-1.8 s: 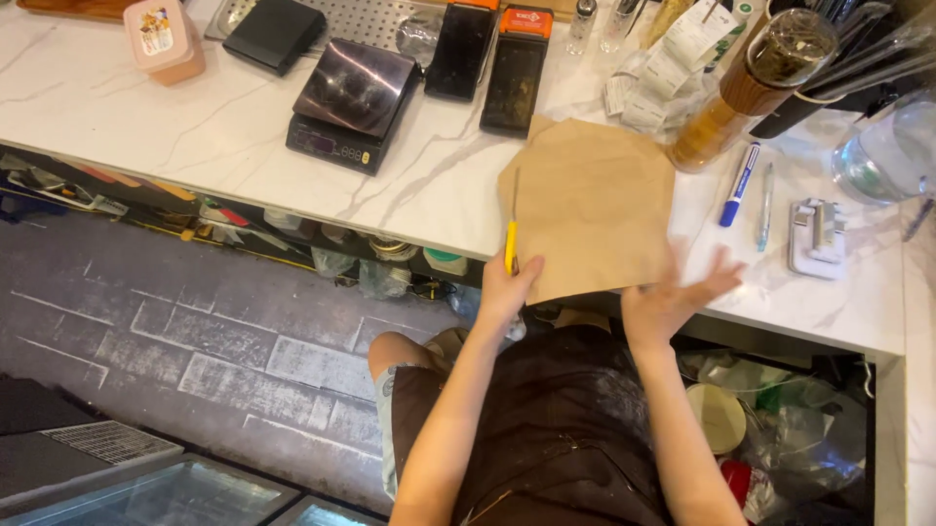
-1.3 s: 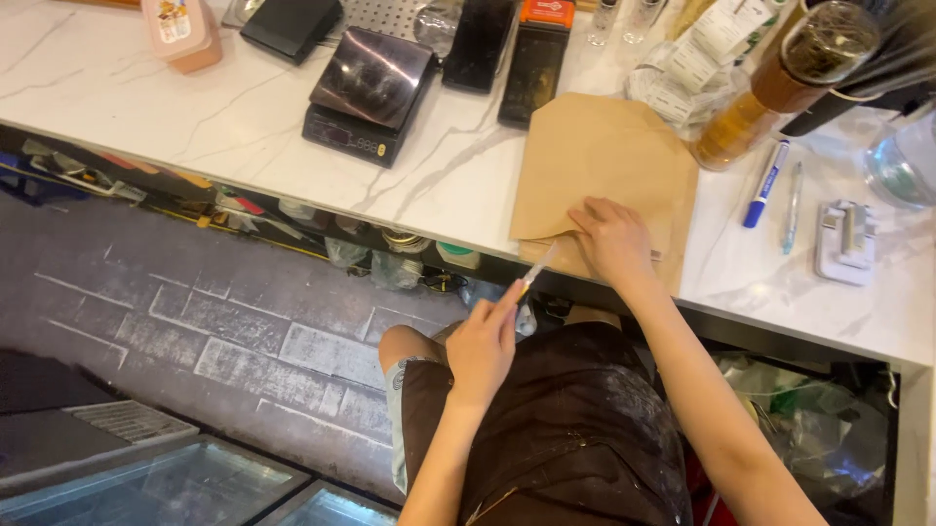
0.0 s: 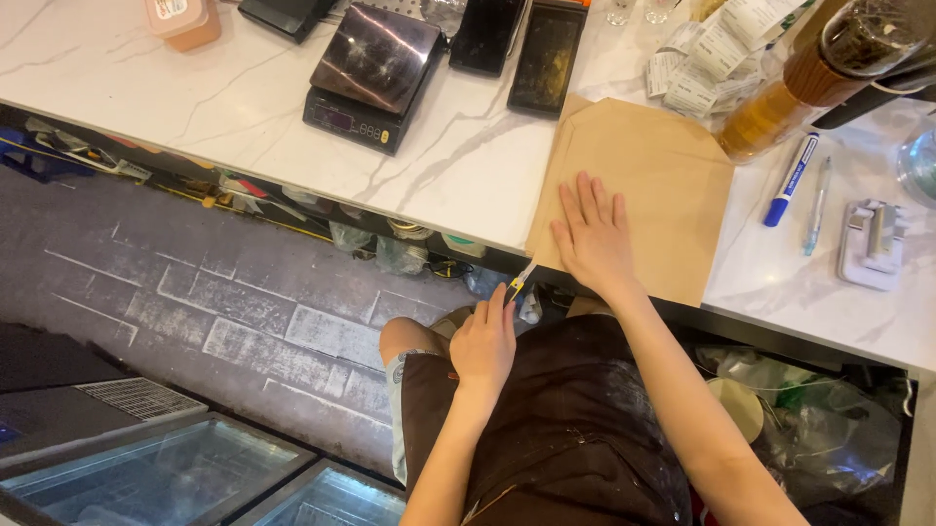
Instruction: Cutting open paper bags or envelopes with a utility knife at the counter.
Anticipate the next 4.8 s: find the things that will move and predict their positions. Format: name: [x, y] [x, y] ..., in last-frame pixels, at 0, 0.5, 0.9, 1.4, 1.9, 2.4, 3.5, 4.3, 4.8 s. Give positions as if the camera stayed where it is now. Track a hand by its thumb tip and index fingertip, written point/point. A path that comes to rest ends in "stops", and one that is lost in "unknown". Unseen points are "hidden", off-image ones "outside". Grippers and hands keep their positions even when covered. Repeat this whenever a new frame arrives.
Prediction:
yellow utility knife: [518, 283] [520, 267] [527, 247] [528, 228] [531, 225] [488, 227] [775, 314] [558, 223] [563, 225]
brown paper bag: [638, 200] [638, 200] [638, 200] [638, 200] [638, 200] [634, 211] outside hidden hidden
left hand: [512, 303]/[500, 282] [515, 284]/[504, 266] [520, 264]/[511, 247] [520, 250]/[511, 233] [521, 248]/[513, 232] [490, 254]/[481, 237] [752, 329]/[754, 302] [563, 243]/[544, 219] [562, 246]/[550, 224]
right hand: [555, 225]/[565, 186] [557, 226]/[570, 185] [557, 226]/[569, 188] [556, 226]/[569, 188] [542, 237]/[572, 185] [546, 279]/[567, 198] outside [685, 261]/[729, 237] [664, 258]/[688, 235]

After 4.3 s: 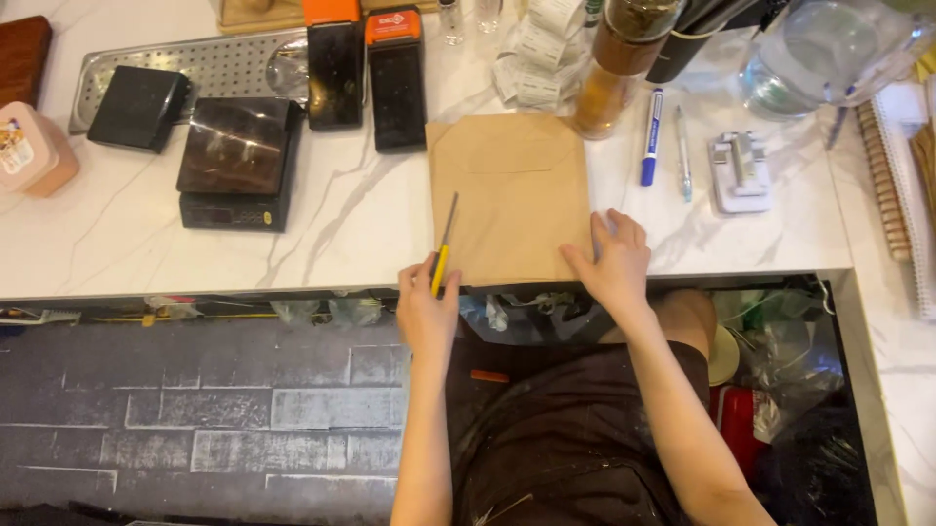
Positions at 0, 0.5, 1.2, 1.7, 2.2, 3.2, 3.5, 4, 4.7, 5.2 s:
yellow utility knife: [443, 254] [448, 255] [422, 240] [423, 237] [440, 244] [441, 249] [431, 321] [429, 306] stops
left hand: [453, 272]/[429, 255] [453, 275]/[435, 259] [457, 256]/[441, 232] [453, 257]/[436, 246] [466, 258]/[456, 247] [448, 274]/[421, 250] [424, 349]/[417, 324] [437, 333]/[428, 303] [434, 332]/[423, 297] [433, 330]/[423, 295]
right hand: [571, 248]/[600, 214] [549, 254]/[562, 226] [488, 276]/[482, 235] [488, 270]/[486, 234] [489, 271]/[487, 235] [486, 263]/[463, 235] [486, 263]/[459, 233] [486, 262]/[459, 234] [456, 240]/[455, 202] [450, 244]/[453, 203]

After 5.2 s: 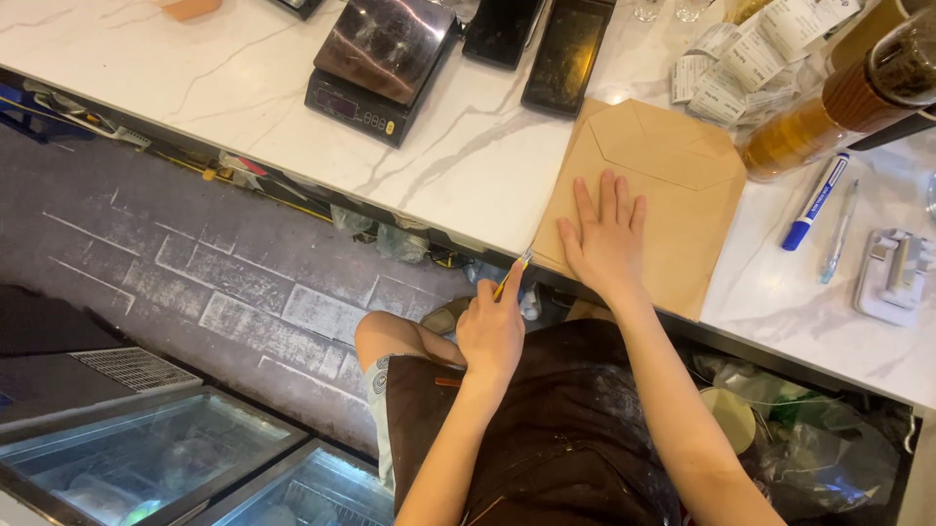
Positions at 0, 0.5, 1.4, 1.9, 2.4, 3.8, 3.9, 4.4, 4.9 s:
yellow utility knife: [512, 275] [516, 261] [523, 237] [533, 218] [533, 214] [538, 252] [553, 251] [558, 247] [534, 227]
brown paper bag: [642, 205] [642, 205] [642, 205] [642, 205] [642, 205] [659, 168] [718, 144] [700, 198] [644, 202]
left hand: [509, 301]/[516, 262] [513, 287]/[520, 249] [513, 260]/[522, 229] [521, 244]/[529, 214] [519, 241]/[523, 216] [565, 269]/[557, 252] [575, 269]/[570, 249] [589, 278]/[585, 245] [558, 268]/[545, 214]
right hand: [562, 222]/[581, 181] [566, 219]/[581, 180] [566, 219]/[580, 180] [567, 218]/[580, 179] [566, 219]/[581, 179] [697, 195]/[699, 190] [761, 201]/[761, 196] [729, 322]/[745, 323] [599, 292]/[611, 244]

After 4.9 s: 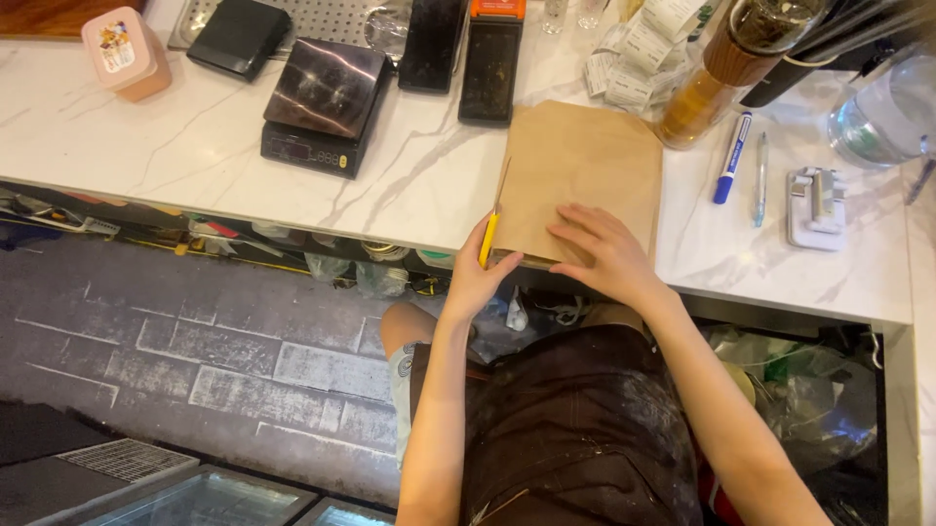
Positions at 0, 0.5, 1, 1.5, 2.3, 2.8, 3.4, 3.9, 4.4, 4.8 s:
yellow utility knife: [491, 225] [486, 223] [497, 296] [504, 278] [482, 266] [475, 260] [472, 248] [477, 223] [481, 213] [462, 210]
left hand: [519, 257]/[499, 212] [513, 248]/[491, 209] [480, 319]/[482, 304] [492, 303]/[492, 287] [477, 289]/[474, 272] [468, 284]/[466, 269] [465, 271]/[463, 257] [470, 245]/[470, 233] [476, 234]/[474, 220] [457, 238]/[455, 222]
right hand: [557, 269]/[557, 224] [553, 262]/[552, 231] [542, 245]/[536, 230] [548, 243]/[542, 223] [516, 216]/[516, 183] [512, 213]/[515, 179] stops

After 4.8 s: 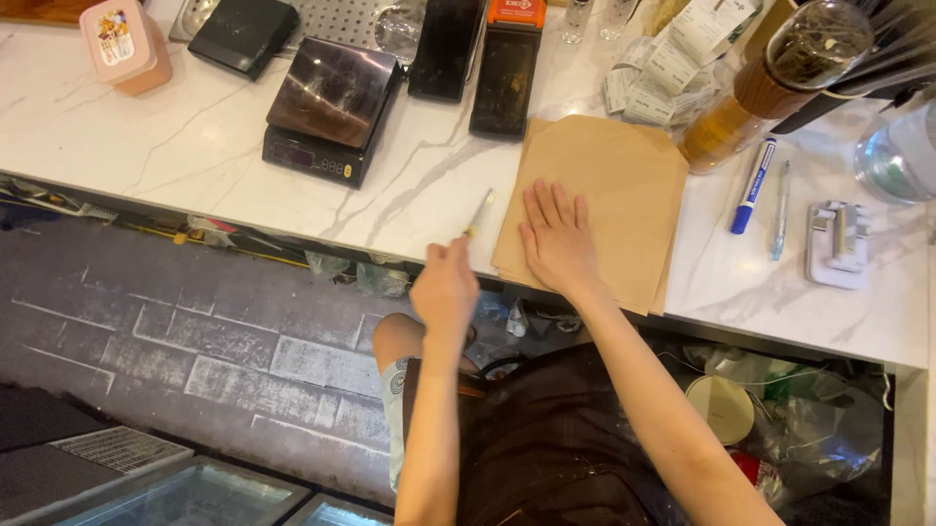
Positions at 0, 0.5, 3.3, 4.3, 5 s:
yellow utility knife: [471, 228] [468, 289] [628, 338] [620, 343] [636, 356]
brown paper bag: [595, 210] [592, 209] hidden outside outside
left hand: [464, 257]/[463, 240] [460, 317]/[453, 298] [612, 358]/[612, 334] [605, 362]/[604, 338] [618, 372]/[619, 350]
right hand: [524, 227]/[531, 190] [599, 186]/[650, 116] unknown

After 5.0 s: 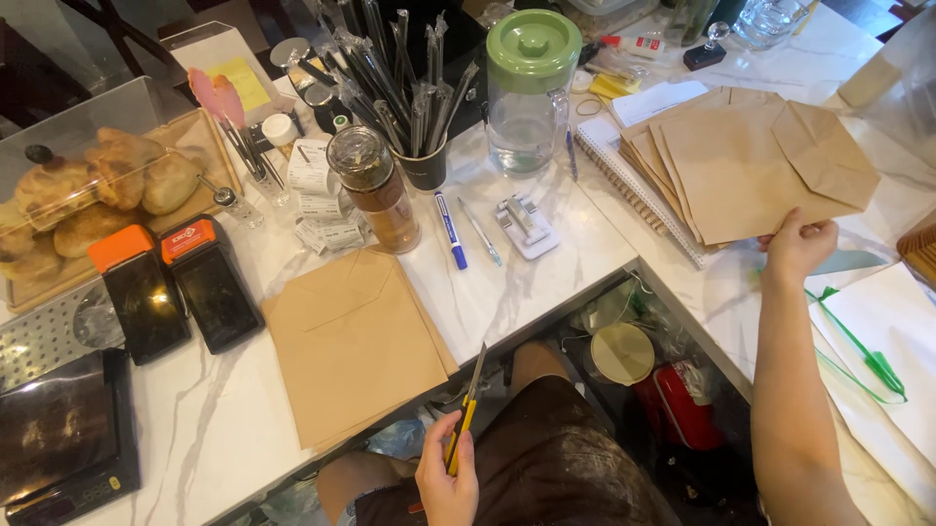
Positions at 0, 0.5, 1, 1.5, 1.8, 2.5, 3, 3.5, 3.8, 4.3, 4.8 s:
yellow utility knife: [468, 409] [465, 402] [311, 405] [290, 424] [328, 408] [336, 404] [334, 406] [355, 404] [405, 425] [514, 421] [391, 431]
brown paper bag: [763, 169] [735, 150] hidden hidden hidden hidden hidden hidden [714, 160] stops
brown paper bag: [355, 345] [355, 345] [355, 345] [334, 338] [337, 336] [337, 334] [336, 336] [337, 324] [341, 343] [580, 289] [397, 336]
left hand: [465, 435]/[454, 416] [462, 427]/[451, 407] [327, 419]/[308, 416] [316, 419]/[296, 409] [355, 406]/[337, 396] [365, 397]/[349, 387] [365, 397]/[356, 395] [380, 399]/[361, 401] [420, 411]/[410, 413] [544, 418]/[517, 368] [449, 411]/[403, 391]
right hand: [798, 205]/[805, 214] [778, 195]/[827, 188] [443, 342]/[437, 310] [422, 384]/[408, 349] [417, 385]/[405, 349] [395, 398]/[384, 361] [397, 395]/[385, 358] [397, 375]/[375, 364] [437, 359]/[413, 346] [645, 372]/[631, 353] [463, 393]/[448, 384]

